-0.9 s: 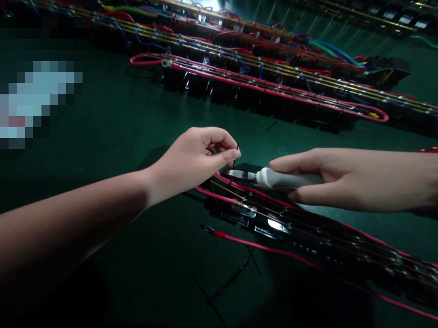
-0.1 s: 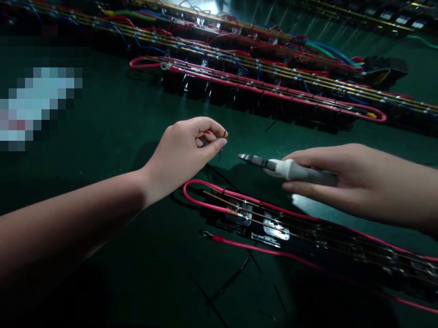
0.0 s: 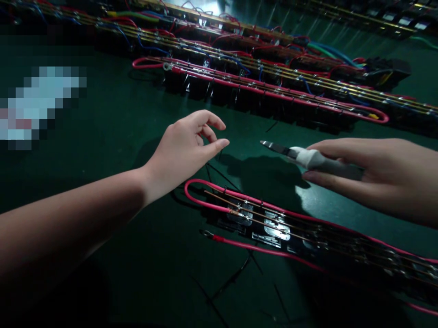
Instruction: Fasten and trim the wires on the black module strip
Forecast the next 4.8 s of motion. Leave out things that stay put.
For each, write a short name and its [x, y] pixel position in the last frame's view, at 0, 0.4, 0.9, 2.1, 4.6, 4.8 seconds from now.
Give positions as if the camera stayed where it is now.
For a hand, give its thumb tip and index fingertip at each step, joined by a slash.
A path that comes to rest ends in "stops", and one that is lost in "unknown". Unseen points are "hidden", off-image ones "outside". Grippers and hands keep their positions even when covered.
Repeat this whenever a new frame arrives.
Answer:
white-handled cutting pliers: [307, 159] [317, 163] [339, 173] stops
black module strip with red wire and copper rods: [318, 239] [318, 239] [318, 239] [347, 239] [335, 232] [334, 233]
left hand: [225, 142]/[225, 131] [253, 184]/[252, 180] [254, 196]/[260, 188] [207, 149]/[207, 143] [288, 265]/[293, 281] [283, 286]/[283, 287]
right hand: [305, 168]/[304, 160] [312, 174]/[314, 157] [287, 254]/[290, 202] [273, 239]/[261, 208] [323, 264]/[289, 244] [317, 260]/[298, 242]

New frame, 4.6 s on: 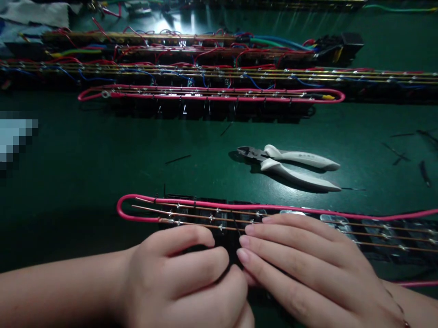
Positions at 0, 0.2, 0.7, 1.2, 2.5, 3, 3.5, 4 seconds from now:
black cable tie: [237, 228] [236, 225] hidden hidden [229, 203] [233, 201] stops
left hand: [233, 281]/[240, 298] [234, 305]/[237, 305] [232, 283]/[227, 288] [224, 227]/[234, 212] [228, 228]/[237, 212] [224, 227]/[239, 211] [224, 227]/[239, 209] [223, 225]/[239, 207]
right hand: [264, 275]/[235, 256] [257, 271]/[240, 254] [259, 254]/[240, 245] [250, 245]/[234, 233] [241, 247]/[234, 242] [243, 246]/[231, 240] [243, 248]/[234, 239] [245, 247]/[233, 236]

